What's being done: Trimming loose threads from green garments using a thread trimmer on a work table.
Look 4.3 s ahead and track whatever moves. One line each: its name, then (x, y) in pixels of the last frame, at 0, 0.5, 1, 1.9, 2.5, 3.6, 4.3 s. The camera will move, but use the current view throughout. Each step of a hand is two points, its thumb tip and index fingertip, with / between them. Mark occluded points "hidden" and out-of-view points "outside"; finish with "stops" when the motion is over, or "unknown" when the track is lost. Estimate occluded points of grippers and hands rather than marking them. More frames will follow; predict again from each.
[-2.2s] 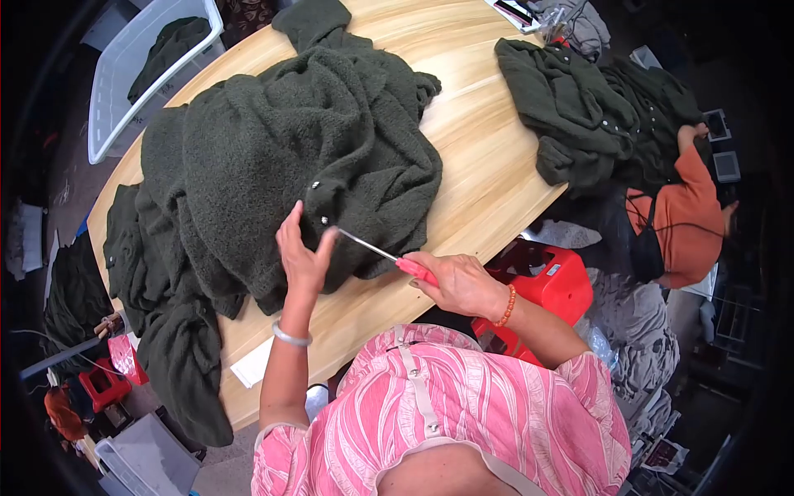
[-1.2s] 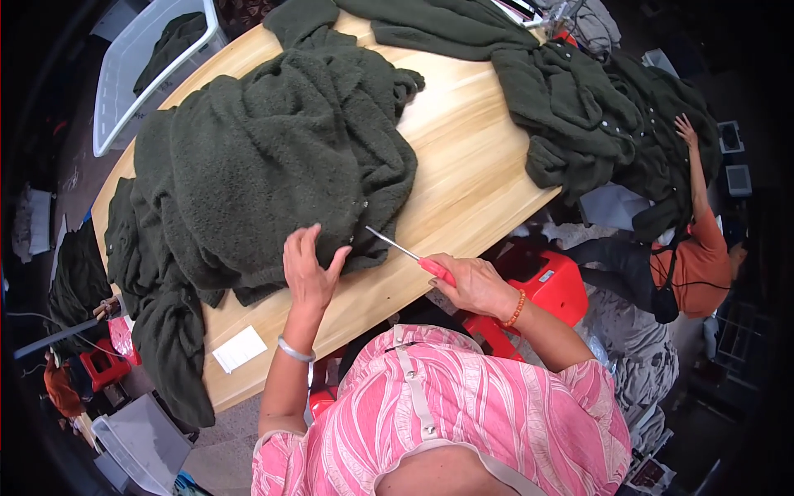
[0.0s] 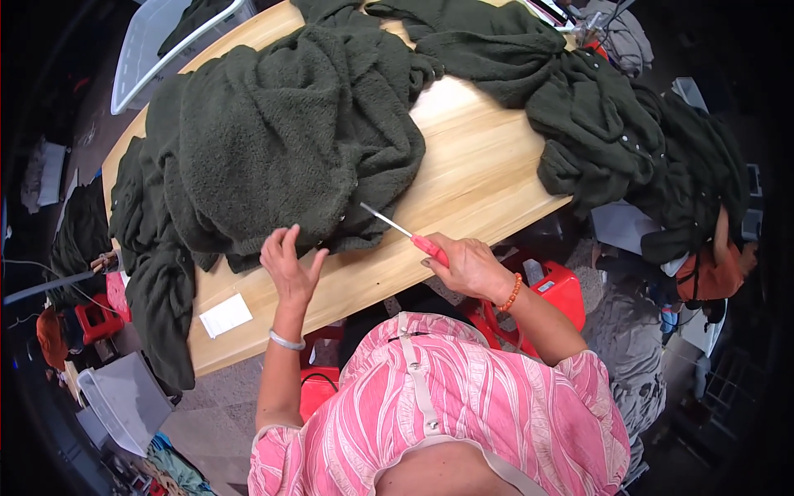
red-handled tool with long metal nozzle and hose: (426, 246) (391, 254) (329, 276) (448, 187) (405, 234) (373, 234) (357, 204)
left hand: (322, 249)/(298, 225) (276, 247)/(274, 244) (274, 247)/(272, 245) (332, 242)/(328, 229) (299, 194)/(293, 187) (274, 196)/(270, 187) (305, 216)/(303, 214)
right hand: (429, 262)/(432, 241) (397, 269)/(395, 252) (345, 286)/(351, 275) (446, 203)/(442, 180) (411, 250)/(403, 228) (383, 247)/(378, 226) (362, 225)/(363, 202)

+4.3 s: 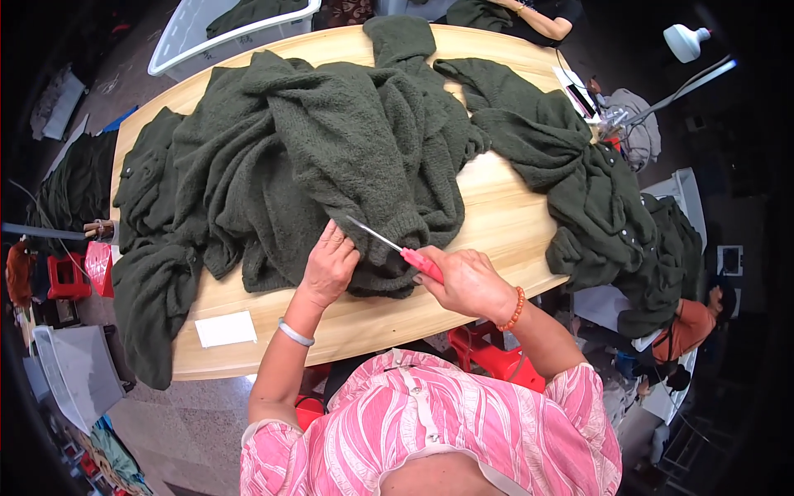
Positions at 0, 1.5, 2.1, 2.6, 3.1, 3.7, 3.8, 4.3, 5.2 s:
red-handled tool with long metal nozzle and hose: (418, 260) hidden (563, 326) (548, 333) (522, 279) (472, 311) (470, 317) (482, 337) (459, 331)
dark green buttoned cardigan: (345, 167) (652, 179) (600, 211) stops
dark green buttoned cardigan: (519, 118) (519, 118) (541, 124) (516, 101) (330, 156) (409, 224) (412, 225) (451, 247) (400, 204)
left hand: (352, 255)/(350, 253) (550, 295)/(575, 274) (503, 171)/(518, 125) (470, 71)/(475, 62) (134, 252)/(121, 226) (339, 295)/(348, 269) (332, 266)/(340, 257) (368, 269)/(384, 235) (353, 231)/(368, 194)
right hand: (421, 281)/(423, 260) (660, 202)/(667, 192) (557, 330)/(569, 320) (541, 336)/(554, 326) (513, 286)/(523, 266) (465, 320)/(475, 298) (464, 325)/(474, 304) (474, 344)/(487, 328) (451, 340)/(463, 317)

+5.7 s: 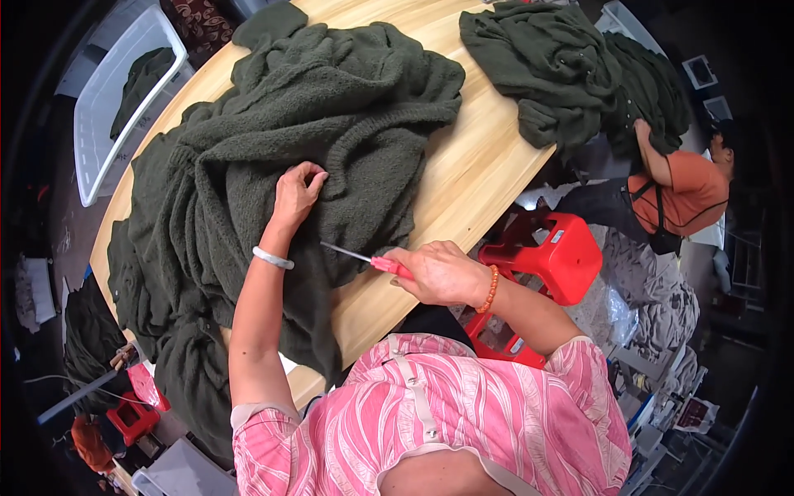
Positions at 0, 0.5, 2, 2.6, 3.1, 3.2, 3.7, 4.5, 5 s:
red-handled tool with long metal nozzle and hose: (388, 265) (415, 241) (500, 220) (511, 200) (463, 163) (455, 168) (445, 181) (469, 147) (444, 155)
dark green buttoned cardigan: (323, 161) (326, 165) (354, 135) (373, 105) (349, 113) (324, 123) (337, 131) (346, 120) (346, 131)
left hand: (324, 177)/(318, 175) (312, 198)/(309, 188) (425, 203)/(420, 197) (413, 110)/(407, 102) (207, 88)/(250, 57) (151, 115)/(180, 79) (277, 83)/(277, 81) (259, 51)/(265, 48) (339, 88)/(320, 77)
right hand: (401, 271)/(400, 252) (415, 255)/(415, 233) (498, 231)/(499, 214) (510, 213)/(505, 190) (470, 179)/(464, 154) (459, 184)/(455, 161) (447, 194)/(443, 171) (470, 164)/(466, 136) (449, 169)/(448, 152)

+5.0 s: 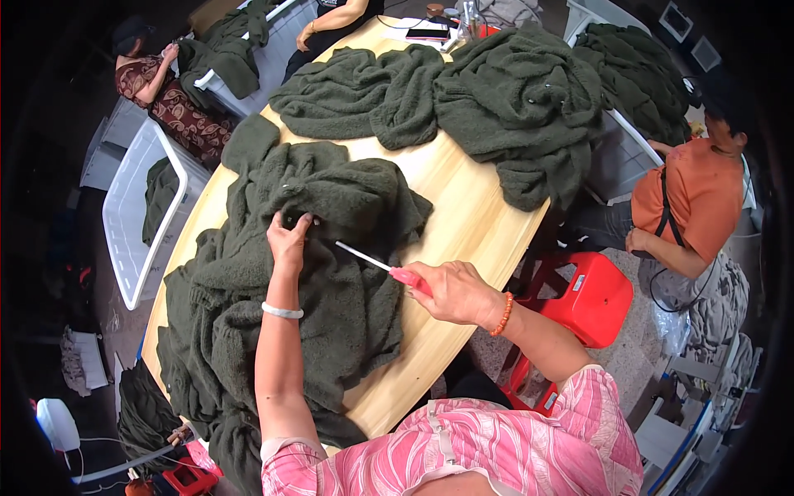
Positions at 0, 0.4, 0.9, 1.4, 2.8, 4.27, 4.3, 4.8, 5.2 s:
red-handled tool with long metal nozzle and hose: (407, 278) (409, 285) (416, 336) (413, 372) (549, 106) (427, 418) (432, 421) (486, 437) outside
dark green buttoned cardigan: (329, 254) (324, 267) (309, 290) (303, 313) (542, 79) hidden hidden hidden hidden
dark green cardigan with white sticker: hidden hidden hidden hidden (291, 279) (312, 300) (321, 302) (373, 334) (511, 376)
left hand: (311, 216)/(294, 206) (315, 249)/(311, 245) (333, 292)/(332, 287) (337, 334)/(336, 325) (481, 123)/(472, 102) (243, 408)/(237, 405) (243, 404)/(238, 401) (315, 360)/(321, 356) (478, 351)/(497, 348)
right hand: (412, 292)/(412, 272) (415, 302)/(417, 284) (421, 350)/(418, 332) (416, 387)/(412, 366) (541, 115)/(551, 116) (426, 433)/(427, 414) (429, 436)/(431, 417) (474, 449)/(487, 430) outside/(549, 492)

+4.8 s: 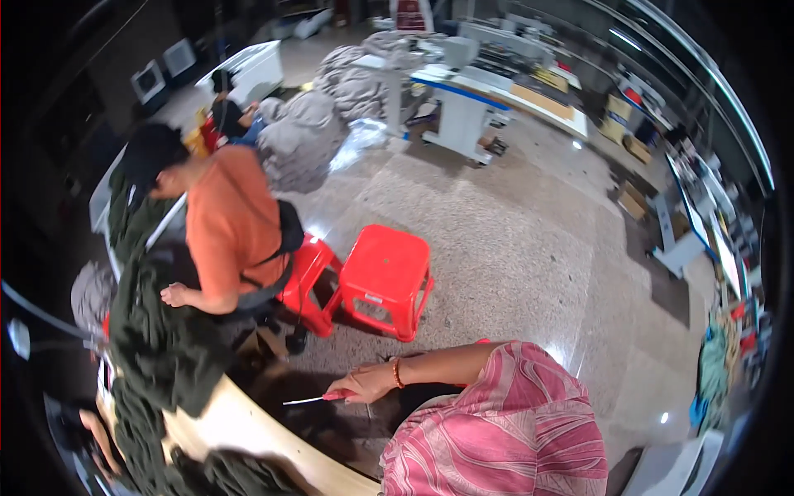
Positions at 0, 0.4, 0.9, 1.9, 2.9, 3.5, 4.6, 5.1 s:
red-handled tool with long metal nozzle and hose: (336, 394) (421, 310) (448, 258) (519, 156) (480, 112) (474, 115) (421, 116) (370, 158)
dark green cardigan with white sticker: (248, 477) (247, 386) (292, 338) (371, 194) (401, 92) (411, 153) stops
left hand: outside (222, 417)/(213, 406) (250, 344)/(230, 306) (368, 141)/(362, 132) (419, 53)/(414, 51) (426, 113)/(418, 115) (442, 131)/(437, 128) (371, 154)/(373, 156)
right hand: (349, 405)/(330, 394) (418, 326)/(415, 298) (441, 270)/(442, 247) (511, 161)/(512, 151) (476, 115)/(471, 104) (472, 118)/(466, 110) (425, 111)/(416, 104) (405, 140)/(400, 140)

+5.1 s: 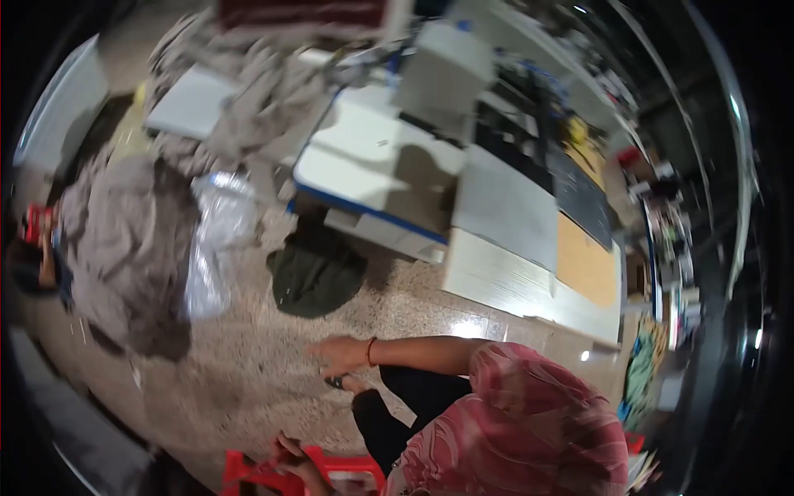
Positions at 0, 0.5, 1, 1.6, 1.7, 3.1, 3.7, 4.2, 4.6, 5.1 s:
red-handled tool with long metal nozzle and hose: (288, 456) (370, 432) (358, 424) (348, 416) (348, 418) (294, 442) outside hidden hidden hidden
dark green cardigan with white sticker: (316, 270) (307, 268) (316, 268) (264, 356) (256, 359) (186, 121) (186, 121) (186, 121) (186, 121) hidden
left hand: (281, 437)/(284, 433) (358, 407)/(355, 403) (346, 408)/(343, 406) (339, 397)/(338, 396) (338, 399)/(337, 399) (284, 417)/(288, 408) outside outside outside outside
right hand: (327, 378)/(311, 352) (332, 304)/(314, 279) (319, 280)/(317, 275) (289, 344)/(279, 334) (279, 340)/(270, 329) (278, 372)/(264, 369) outside unknown

